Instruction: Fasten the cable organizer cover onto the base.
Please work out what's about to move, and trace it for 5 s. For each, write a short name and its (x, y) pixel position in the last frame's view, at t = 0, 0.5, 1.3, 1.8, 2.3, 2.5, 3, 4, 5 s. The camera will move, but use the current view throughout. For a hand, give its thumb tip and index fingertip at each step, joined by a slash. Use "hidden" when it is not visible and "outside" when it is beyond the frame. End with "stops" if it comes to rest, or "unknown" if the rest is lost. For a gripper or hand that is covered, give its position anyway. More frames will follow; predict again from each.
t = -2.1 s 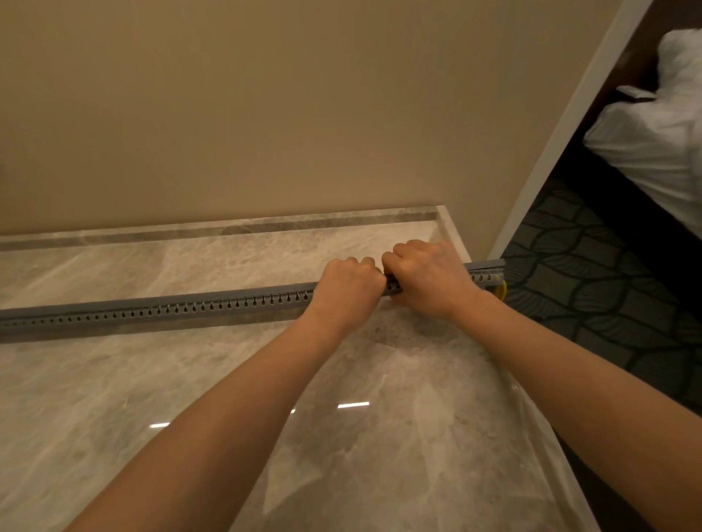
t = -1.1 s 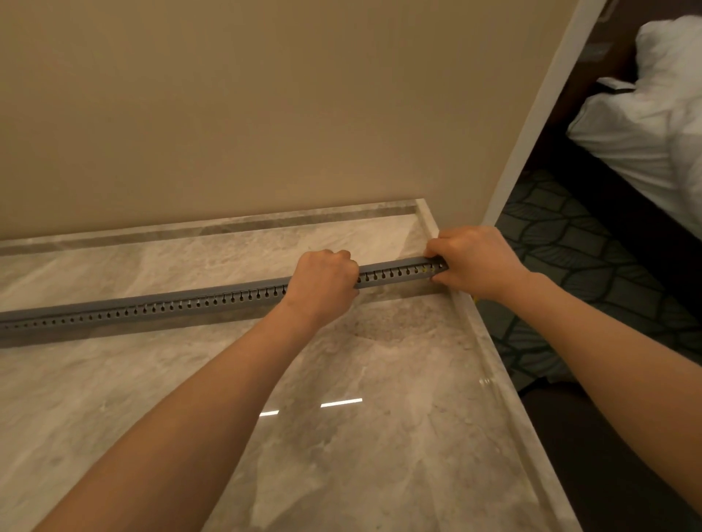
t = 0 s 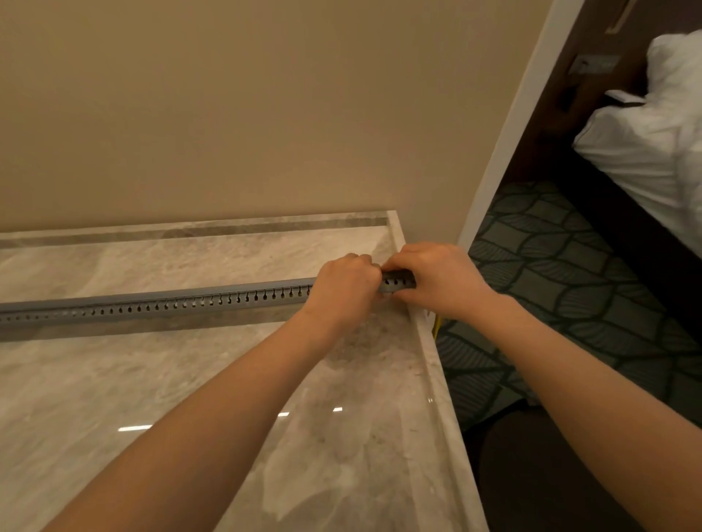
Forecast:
grey slotted cable organizer with cover: (214, 297) (229, 296) (214, 303) (203, 311) (205, 308) (196, 308) (190, 311) (150, 289) (187, 225)
left hand: (383, 281)/(371, 269) (384, 283)/(371, 271) (380, 284)/(369, 281) (381, 287)/(370, 289) (343, 293)/(355, 272) (318, 297)/(326, 283) (318, 297)/(325, 281) (61, 308)/(63, 292) (109, 241)/(100, 221)
right hand: (386, 285)/(380, 267) (418, 293)/(437, 268) (418, 293)/(424, 278) (421, 298)/(436, 282) (428, 283)/(445, 283) (423, 282)/(438, 289) (421, 285)/(432, 293) (251, 285)/(244, 274) (261, 223)/(250, 207)

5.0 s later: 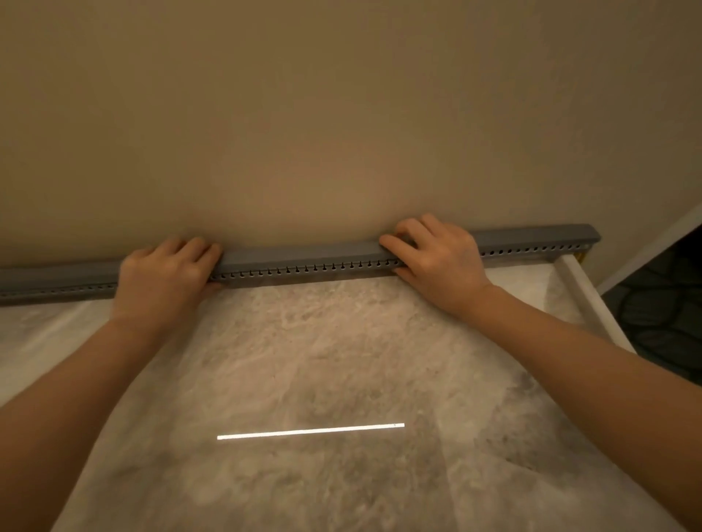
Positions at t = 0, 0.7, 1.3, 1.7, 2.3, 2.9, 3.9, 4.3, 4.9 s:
grey slotted cable organizer with cover: (307, 260) (198, 296) outside outside outside outside outside (0, 268) (84, 266)
left hand: (210, 279)/(201, 255) (195, 345)/(174, 298) outside outside outside outside outside outside outside
right hand: (400, 259)/(391, 240) (276, 333)/(277, 299) outside outside outside outside outside outside outside/(45, 273)

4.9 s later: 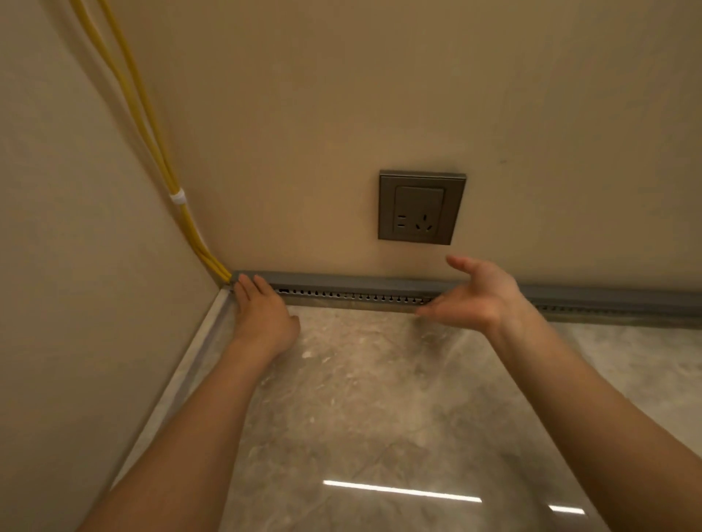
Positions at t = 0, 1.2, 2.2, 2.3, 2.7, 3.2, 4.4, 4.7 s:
grey slotted cable organizer with cover: (526, 298) (475, 303) (479, 301) (483, 302) (481, 303) (498, 300) (516, 306) (507, 301)
left hand: (293, 312)/(251, 274) (421, 283)/(442, 309) (524, 285)/(529, 315) (518, 286)/(526, 313) (517, 285)/(528, 311) (512, 285)/(528, 309) (647, 294)/(681, 319) (638, 295)/(663, 320)
right hand: (436, 261)/(433, 300) (544, 311)/(535, 327) (536, 332)/(539, 313) (533, 332)/(538, 315) (571, 324)/(566, 321) outside (686, 341)/(700, 321) outside

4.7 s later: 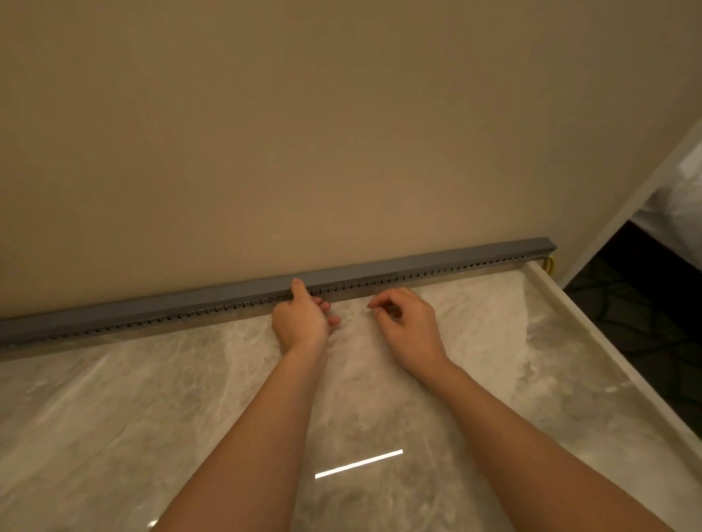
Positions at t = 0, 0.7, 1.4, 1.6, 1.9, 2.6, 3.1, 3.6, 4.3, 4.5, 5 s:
grey slotted cable organizer with cover: (280, 290) (269, 293) (279, 289) (280, 289) (278, 289) (242, 282) (223, 270) (223, 270) (223, 270) (193, 304) (196, 322)
yellow cable bundle: (547, 264) (547, 264) (547, 264) (547, 264) (547, 264) (547, 264) (547, 264) (547, 264) (547, 264) outside outside
left hand: (292, 281)/(315, 301) (289, 281)/(314, 305) (410, 254)/(437, 282) (401, 256)/(424, 284) (390, 258)/(415, 282) (398, 291)/(415, 317) (205, 378)/(231, 408) outside outside outside outside
right hand: (375, 309)/(367, 306) (524, 262)/(554, 242) (528, 261)/(548, 243) (525, 263)/(542, 246) (522, 264)/(535, 246) (528, 264)/(549, 238) (362, 322)/(371, 281) outside outside outside outside

